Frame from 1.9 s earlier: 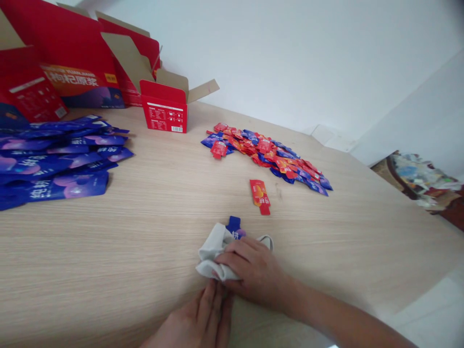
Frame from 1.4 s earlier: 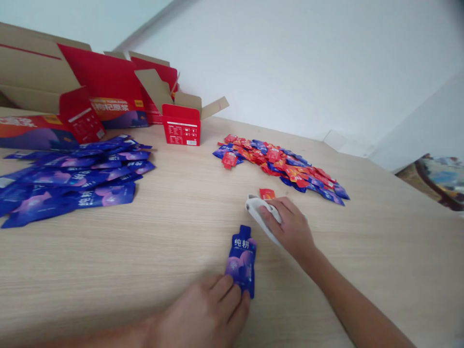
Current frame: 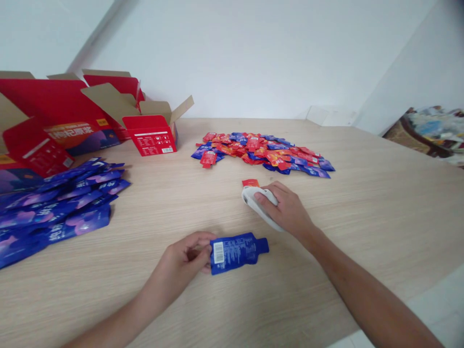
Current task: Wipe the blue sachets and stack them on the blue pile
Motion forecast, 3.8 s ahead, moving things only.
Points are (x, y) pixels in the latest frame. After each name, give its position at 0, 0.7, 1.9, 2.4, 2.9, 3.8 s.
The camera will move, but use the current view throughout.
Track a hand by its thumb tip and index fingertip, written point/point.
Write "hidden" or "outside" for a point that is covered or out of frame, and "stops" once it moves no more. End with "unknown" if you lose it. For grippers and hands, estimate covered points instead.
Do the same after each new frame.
white cloth: (257, 203) (257, 205) (210, 268) (218, 247) (222, 217) (214, 265)
blue sachet: (236, 251) (240, 255) (229, 237) (231, 272) (233, 263) (232, 236)
left hand: (214, 247)/(218, 244) (226, 304)/(236, 285) outside/(235, 310) (232, 347)/(234, 310) outside/(234, 307) outside/(237, 310)
right hand: (258, 196)/(257, 193) (256, 200)/(256, 199) (217, 279)/(219, 263) (220, 259)/(221, 247) (221, 226)/(222, 219) (219, 277)/(219, 268)

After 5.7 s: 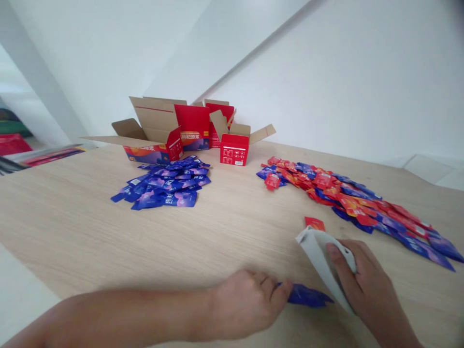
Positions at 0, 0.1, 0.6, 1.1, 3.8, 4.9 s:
white cloth: (323, 261) (322, 261) (335, 257) (323, 258) hidden (304, 269)
blue sachet: hidden (303, 292) (189, 168) (174, 163) hidden hidden
blue sachet: (264, 174) (264, 174) (264, 174) (264, 174) (256, 172) (269, 297)
right hand: (330, 250)/(329, 246) (328, 251)/(326, 247) (343, 246)/(341, 244) (330, 251)/(325, 245) unknown

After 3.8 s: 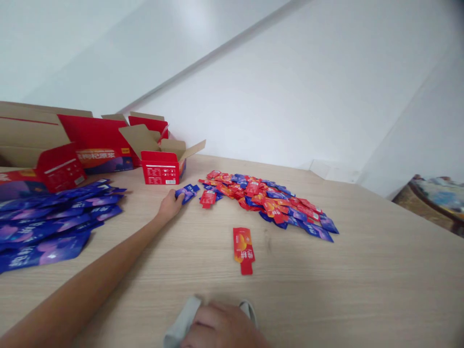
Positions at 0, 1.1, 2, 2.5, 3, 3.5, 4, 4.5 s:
white cloth: hidden (212, 305) (176, 302) (173, 311) (169, 319) outside outside (186, 287)
blue sachet: (186, 193) outside outside outside outside outside (177, 329) outside
left hand: (186, 196)/(182, 195) outside outside unknown

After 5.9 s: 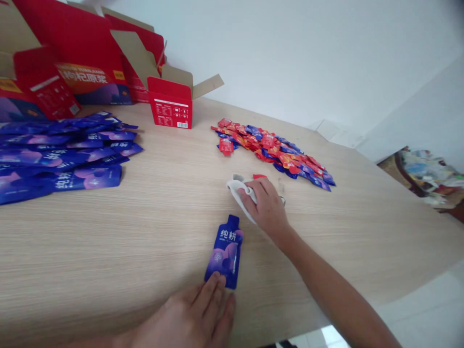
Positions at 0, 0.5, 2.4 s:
white cloth: (241, 196) (261, 198) (249, 207)
left hand: outside/(235, 301) (242, 235)/(223, 224) unknown
right hand: (242, 193)/(242, 188) (265, 190)/(264, 186) (248, 204)/(246, 198)

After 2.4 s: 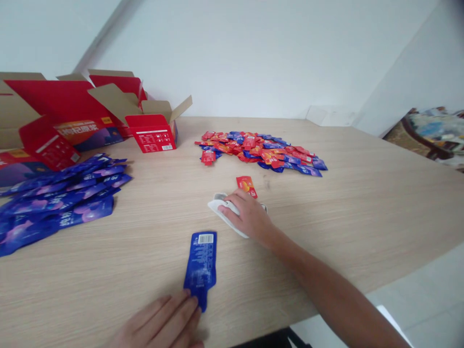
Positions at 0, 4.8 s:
white cloth: (225, 212) (213, 214)

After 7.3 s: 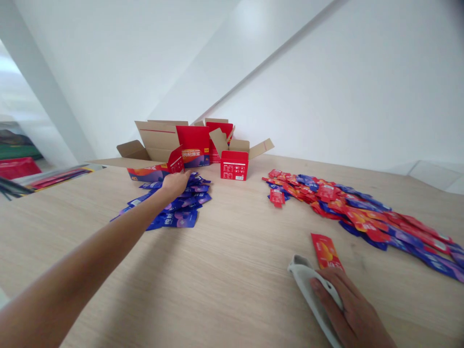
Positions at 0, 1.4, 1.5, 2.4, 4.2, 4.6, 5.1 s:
white cloth: (313, 295) hidden hidden hidden (266, 274) (285, 257) (272, 277)
blue sachet: hidden (284, 194) (284, 194) (284, 202) (278, 304) (276, 276) (272, 305)
left hand: (194, 184)/(192, 177) (279, 192)/(274, 185) (280, 193)/(275, 185) (284, 210)/(279, 204) unknown

